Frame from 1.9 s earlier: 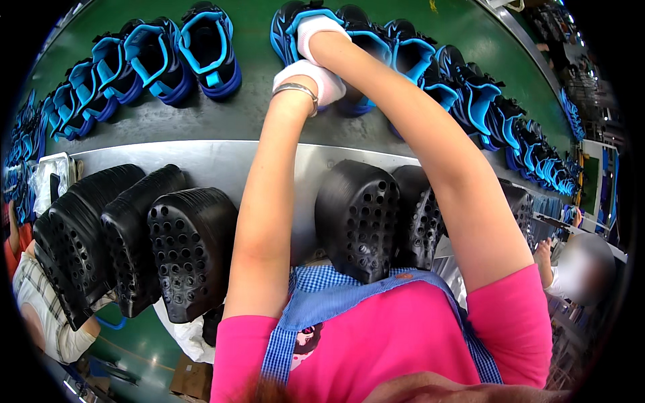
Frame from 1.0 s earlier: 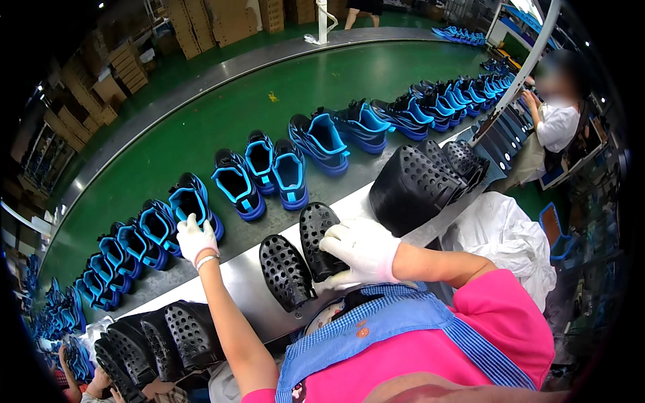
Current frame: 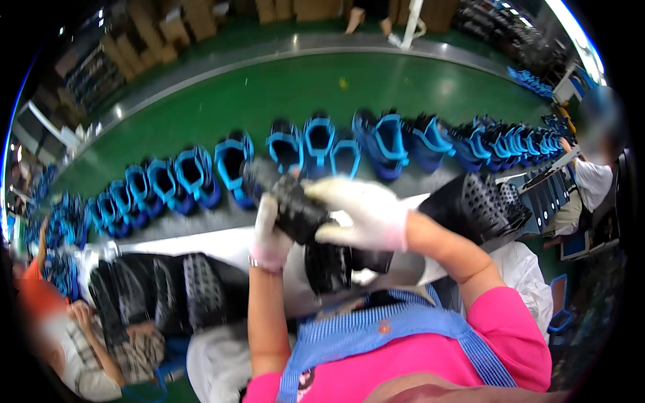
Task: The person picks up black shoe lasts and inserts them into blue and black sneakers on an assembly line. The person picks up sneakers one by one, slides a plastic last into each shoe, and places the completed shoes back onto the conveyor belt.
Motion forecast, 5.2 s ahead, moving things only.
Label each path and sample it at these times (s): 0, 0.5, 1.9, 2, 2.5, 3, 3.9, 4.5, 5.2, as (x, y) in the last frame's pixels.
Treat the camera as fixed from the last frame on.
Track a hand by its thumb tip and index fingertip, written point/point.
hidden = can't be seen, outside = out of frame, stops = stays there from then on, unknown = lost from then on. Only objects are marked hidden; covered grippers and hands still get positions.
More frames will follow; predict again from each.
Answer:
blue and black sneaker: (285, 149) (285, 149) (275, 148) (275, 149) (277, 152) (272, 157) (271, 167) (272, 166) (327, 162)
blue and black sneaker: (345, 156) (345, 156) (345, 156) (345, 156) (345, 156) (332, 164) (348, 141) (349, 145) (366, 130)
black perforated shoe last: (287, 201) (267, 187) hidden hidden hidden hidden hidden hidden hidden
left hand: (263, 197)/(293, 173) (261, 191)/(265, 179) (302, 183)/(294, 183) (302, 182)/(293, 180) (297, 180)/(292, 174) (289, 173)/(277, 177) (273, 158)/(259, 143) (267, 143)/(253, 130) (331, 152)/(319, 135)
right hand: (325, 234)/(313, 196) (297, 210)/(309, 192) (283, 160)/(282, 153) (280, 156)/(279, 151) (274, 158)/(277, 155) (334, 188)/(339, 176) (355, 165)/(359, 157) (360, 168)/(362, 160) (430, 207)/(429, 203)

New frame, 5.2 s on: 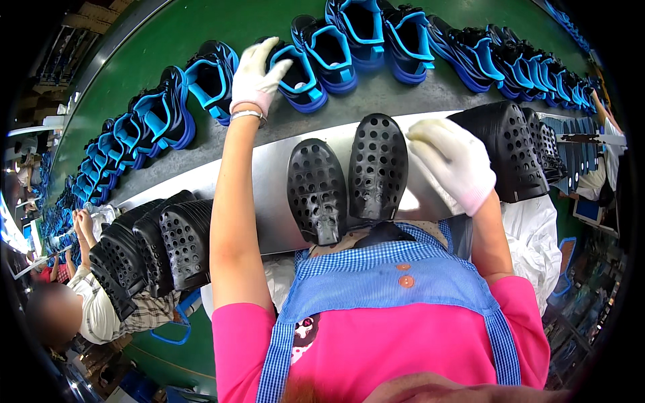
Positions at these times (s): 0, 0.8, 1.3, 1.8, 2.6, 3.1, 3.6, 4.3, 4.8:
black perforated shoe last: hidden hidden (541, 144) (533, 136) (555, 130) (549, 130) (563, 94) (433, 62) (576, 121)
black perforated shoe last: hidden hidden (542, 141) (533, 132) (555, 126) (548, 126) (561, 85) (418, 42) (328, 30)
left hand: (286, 60)/(271, 41) (239, 60)/(222, 50) (238, 78)/(234, 70) (261, 83)/(262, 76) (256, 94)/(259, 84) (250, 96)/(252, 86) (449, 39)/(442, 40) (364, 19)/(401, 18) (287, 31)/(306, 18)
right hand: (416, 148)/(417, 139) (551, 159)/(555, 144) (557, 161)/(561, 144) (543, 162)/(546, 145) (557, 159)/(562, 146) (552, 152)/(556, 139) (558, 136)/(571, 111) (460, 114)/(488, 77) (571, 143)/(587, 132)

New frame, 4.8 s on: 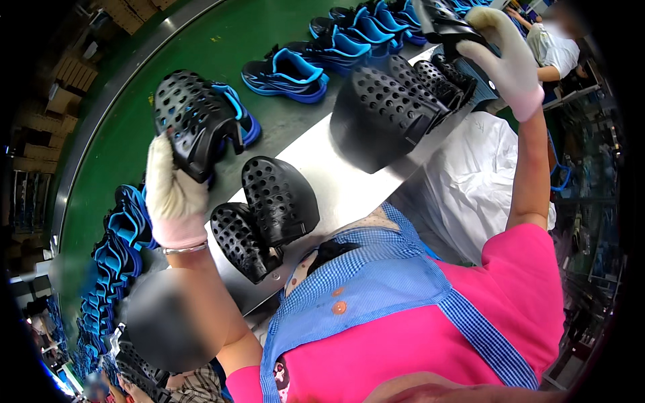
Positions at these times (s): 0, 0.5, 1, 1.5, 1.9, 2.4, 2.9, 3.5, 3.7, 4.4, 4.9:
black perforated shoe last: (443, 22) (375, 58) (311, 171) (323, 171) (314, 175) (322, 179) (285, 121) (181, 213) (171, 217) (147, 204) hidden
black perforated shoe last: (193, 121) (157, 170) (230, 141) (439, 69) (437, 81) (435, 79) hidden hidden hidden hidden hidden
left hand: (156, 144)/(165, 126) (133, 213)/(136, 180) (196, 168)/(204, 148) (308, 152)/(303, 125) (297, 149)/(272, 159) (308, 159)/(288, 162) (253, 97)/(264, 92) (140, 205)/(150, 203) (136, 220)/(145, 209) (172, 204)/(162, 212) (173, 202)/(171, 205)
right hand: (462, 49)/(468, 22) (413, 85)/(409, 49) (331, 193)/(319, 159) (463, 75)/(450, 46) (455, 80)/(452, 75) (448, 73)/(449, 67) (343, 145)/(341, 97) (198, 225)/(209, 189) (187, 224)/(194, 198) (149, 201)/(156, 185) (158, 208)/(161, 198)

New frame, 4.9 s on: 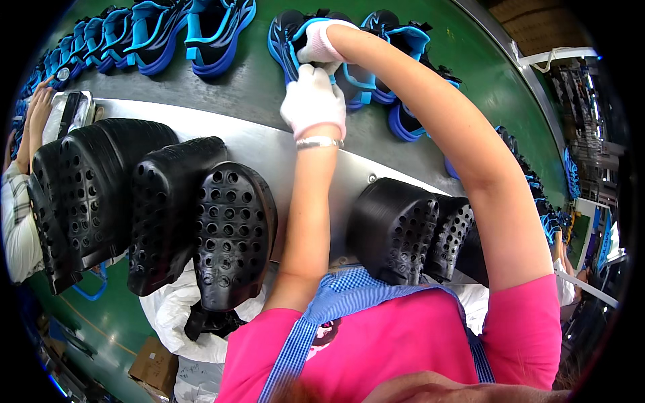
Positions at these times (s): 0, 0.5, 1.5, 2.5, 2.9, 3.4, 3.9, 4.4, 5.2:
blue and black sneaker: (294, 50) (292, 41) (256, 42) stops
blue and black sneaker: (355, 81) (355, 81) (355, 81) (355, 81) (355, 81) (355, 81) (300, 33) (296, 32) (284, 36)
black perforated shoe last: hidden hidden (512, 257) (531, 271) (505, 178) (360, 64) (331, 47) hidden hidden
left hand: (330, 86)/(319, 82) (311, 77)/(294, 70) (311, 55)/(287, 38) (351, 74)/(335, 61) (499, 160)/(499, 142) (354, 63)/(366, 59) (321, 66)/(305, 50) (322, 67)/(309, 61) (322, 70)/(301, 73)
right hand: (303, 62)/(312, 59) (283, 52)/(296, 48) (509, 277)/(516, 266) (524, 290)/(533, 280) (510, 221)/(526, 205) (385, 111)/(403, 100) (351, 44)/(373, 53) (303, 37)/(314, 36) (293, 48)/(300, 40)

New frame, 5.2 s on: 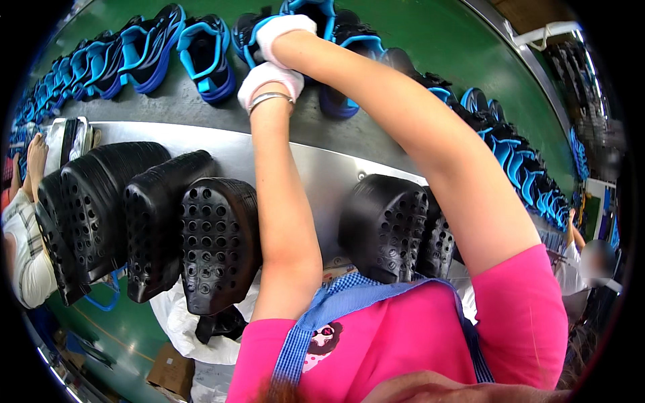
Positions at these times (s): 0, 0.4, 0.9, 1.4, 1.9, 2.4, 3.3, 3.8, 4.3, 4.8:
blue and black sneaker: (254, 43) (256, 46) (295, 24) (221, 50) stops
blue and black sneaker: (309, 16) (309, 16) (338, 58) (394, 92) (389, 100) (438, 164) (438, 164) (438, 164) (381, 86) (355, 74)
blue and black sneaker: (353, 60) (353, 60) (353, 60) (435, 96) (424, 98) (428, 92) stops
black perforated shoe last: (401, 234) (401, 234) (401, 234) (401, 234) (401, 234) (401, 234) (431, 268) (394, 167) (408, 107) hidden
left hand: (295, 71)/(277, 77) (284, 70)/(272, 73) (311, 41)/(298, 36) (430, 132)/(402, 118) (377, 41)/(362, 45) (362, 102)/(358, 91) (384, 140)/(378, 131) (390, 120)/(398, 119) (393, 134)/(382, 116) (382, 128)/(373, 122)
right hand: (261, 54)/(269, 45) (257, 52)/(252, 44) (340, 108)/(344, 87) (433, 132)/(435, 117) (421, 130)/(420, 113) (406, 290)/(417, 259) (430, 304)/(454, 279) (424, 217)/(435, 177) (438, 130)/(447, 130) (363, 92)/(365, 87)

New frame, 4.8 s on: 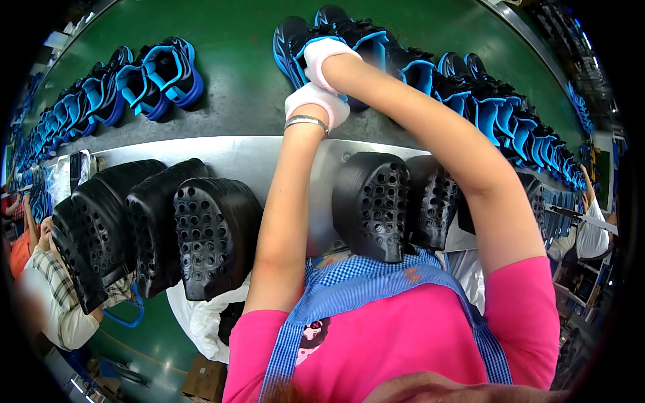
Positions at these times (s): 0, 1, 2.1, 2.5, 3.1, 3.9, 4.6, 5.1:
blue and black sneaker: (300, 57) (295, 67) (277, 66) stops
blue and black sneaker: (358, 42) (358, 42) (358, 42) (343, 47) (328, 44) (330, 68) (289, 65) (279, 59)
black perforated shoe last: (435, 206) (435, 206) (363, 109) (374, 64) hidden hidden hidden hidden
left hand: (338, 102)/(331, 99) (297, 87)/(285, 70) (350, 103)/(359, 90) (378, 90)/(352, 70) (362, 89)/(348, 87) (356, 105)/(342, 103) (307, 94)/(296, 71) (287, 77)/(278, 59)
right hand: (313, 72)/(315, 67) (447, 257)/(470, 220) (394, 152)/(411, 128) (405, 85)/(423, 86) (331, 59)/(339, 57) (436, 149)/(440, 139) (532, 240)/(538, 227) (538, 230)/(544, 217)

